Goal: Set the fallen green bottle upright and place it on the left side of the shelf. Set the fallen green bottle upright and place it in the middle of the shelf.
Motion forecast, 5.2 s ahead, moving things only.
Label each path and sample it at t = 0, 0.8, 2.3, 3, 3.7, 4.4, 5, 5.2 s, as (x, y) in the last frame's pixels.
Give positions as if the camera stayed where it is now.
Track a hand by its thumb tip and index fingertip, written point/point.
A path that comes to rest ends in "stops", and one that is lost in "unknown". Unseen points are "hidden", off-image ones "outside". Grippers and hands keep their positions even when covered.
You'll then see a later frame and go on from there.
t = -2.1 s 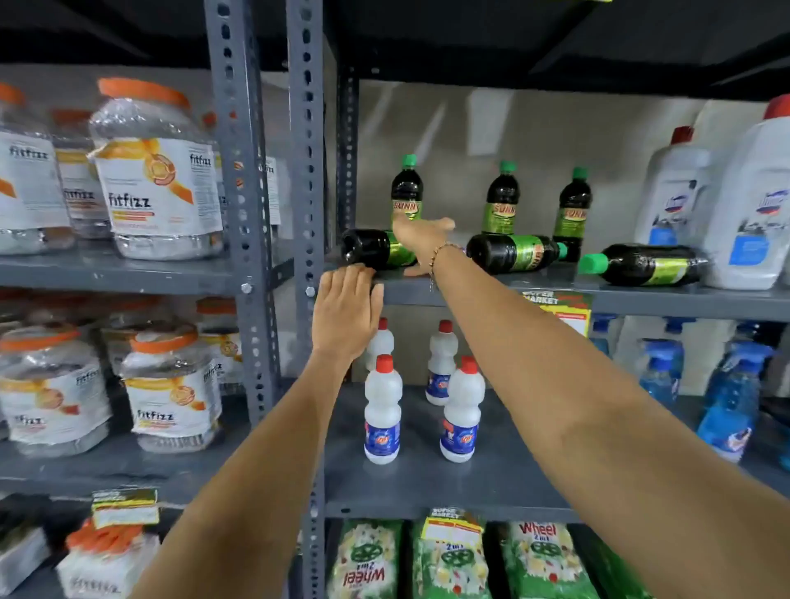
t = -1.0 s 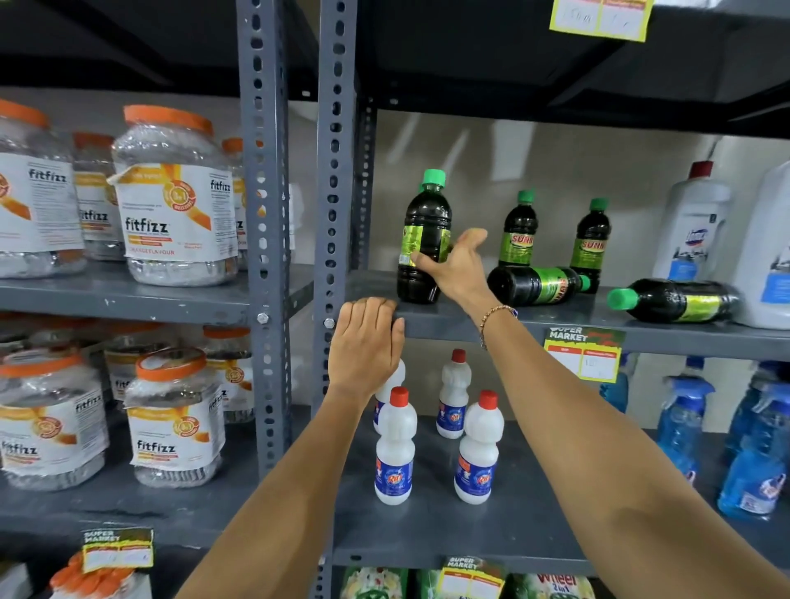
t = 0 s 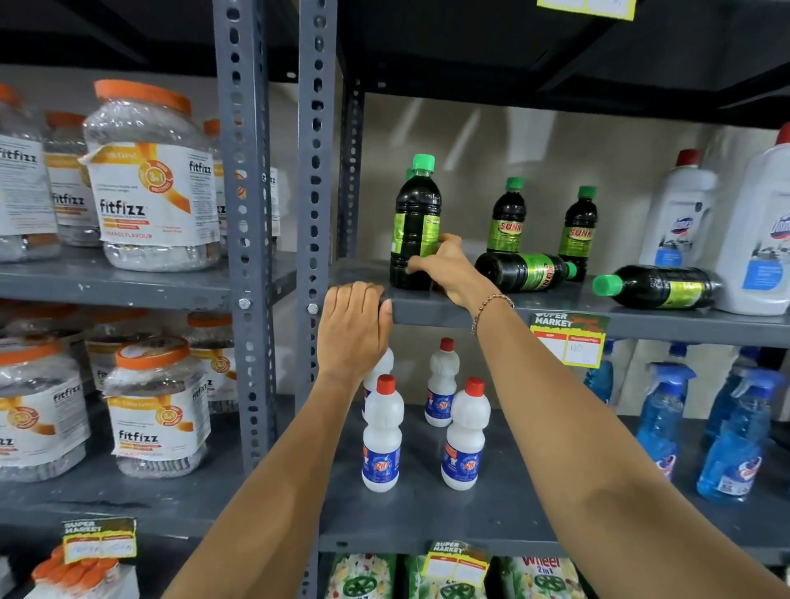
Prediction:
dark Sunny bottle with green cap: (525, 272) (525, 272) (525, 272) (525, 272) (525, 272) (513, 273) (541, 280) (540, 284)
left hand: (381, 298)/(370, 297) (381, 298)/(371, 295) (410, 265)/(385, 260) (405, 274)/(398, 270) (405, 266)/(386, 263) (495, 306)/(478, 305) stops
right hand: (403, 272)/(434, 245) (392, 273)/(413, 257) (425, 273)/(425, 263) (431, 276)/(428, 266) (438, 278)/(433, 269) (506, 232)/(549, 254) (508, 264)/(528, 249) (516, 271)/(552, 244)

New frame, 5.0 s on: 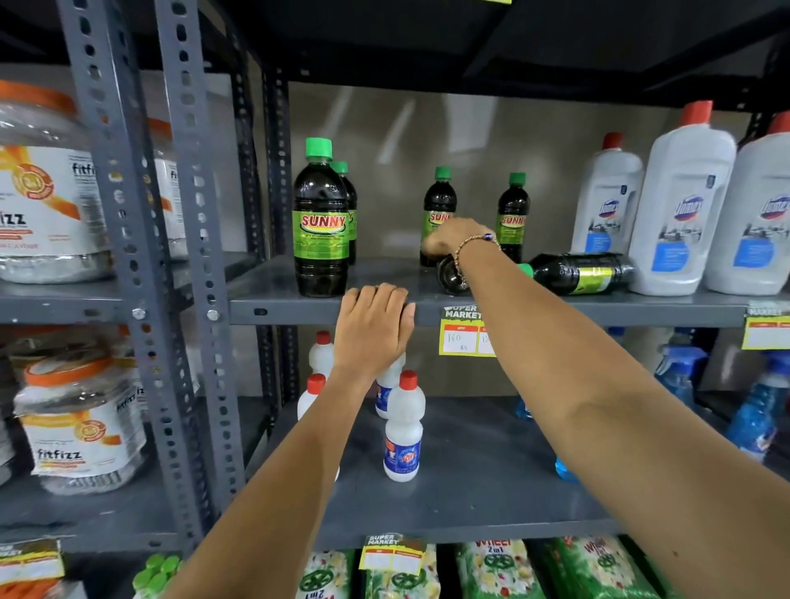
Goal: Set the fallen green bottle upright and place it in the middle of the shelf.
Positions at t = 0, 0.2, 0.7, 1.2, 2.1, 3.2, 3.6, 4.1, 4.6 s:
dark Sunny bottle with green cap: (463, 272) (463, 275) (443, 223) (443, 225) (448, 224) (453, 224) stops
left hand: (403, 301)/(393, 295) (403, 300)/(392, 295) (402, 297)/(390, 302) (409, 300)/(392, 302) (411, 301)/(393, 299) (410, 303)/(394, 300) (413, 301)/(394, 301) (415, 263)/(401, 280) (452, 261)/(442, 252)
right hand: (426, 257)/(450, 240) (435, 264)/(472, 235) (423, 250)/(452, 239) (428, 264)/(449, 244) (426, 274)/(461, 246) (429, 279)/(464, 253) (429, 279)/(464, 252) (454, 271)/(459, 258) (468, 261)/(469, 260)

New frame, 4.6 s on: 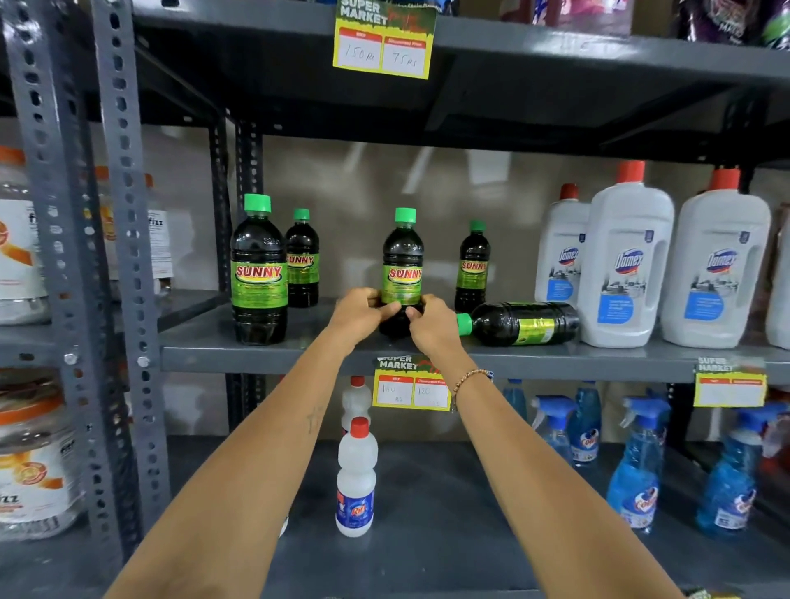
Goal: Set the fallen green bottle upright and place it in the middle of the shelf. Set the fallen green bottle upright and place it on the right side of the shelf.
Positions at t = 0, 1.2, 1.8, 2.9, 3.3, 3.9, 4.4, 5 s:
dark Sunny bottle with green cap: (520, 325) (520, 325) (520, 325) (502, 321) (496, 276) stops
left hand: (397, 308)/(390, 298) (400, 318)/(381, 303) (408, 312)/(404, 324) (484, 346)/(465, 353) stops
right hand: (413, 309)/(417, 307) (412, 323)/(421, 310) (458, 300)/(457, 300) (504, 347)/(500, 309) (483, 283)/(504, 274) (480, 317)/(513, 284) (478, 319)/(513, 292) (485, 322)/(522, 291)

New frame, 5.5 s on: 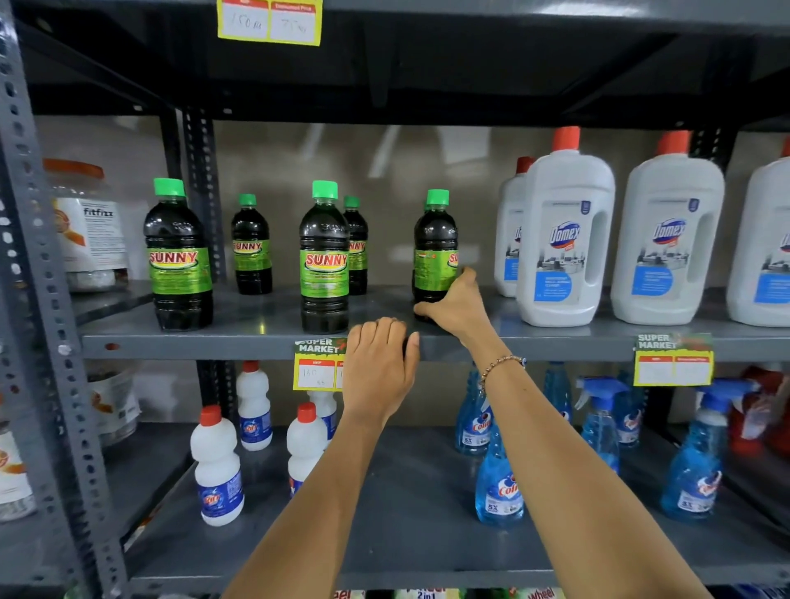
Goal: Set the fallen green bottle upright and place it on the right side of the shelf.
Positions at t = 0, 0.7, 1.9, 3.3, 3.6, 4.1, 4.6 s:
left hand: (408, 330)/(394, 339) (408, 330)/(396, 339) (428, 306)/(418, 289) (433, 318)/(424, 295) (432, 319)/(424, 295) (370, 278)/(356, 269) (315, 299)/(311, 292)
right hand: (413, 309)/(454, 279) (411, 313)/(451, 283) (449, 304)/(454, 285) (458, 309)/(459, 289) (457, 308)/(459, 288) (395, 288)/(398, 282) (336, 303)/(338, 290)

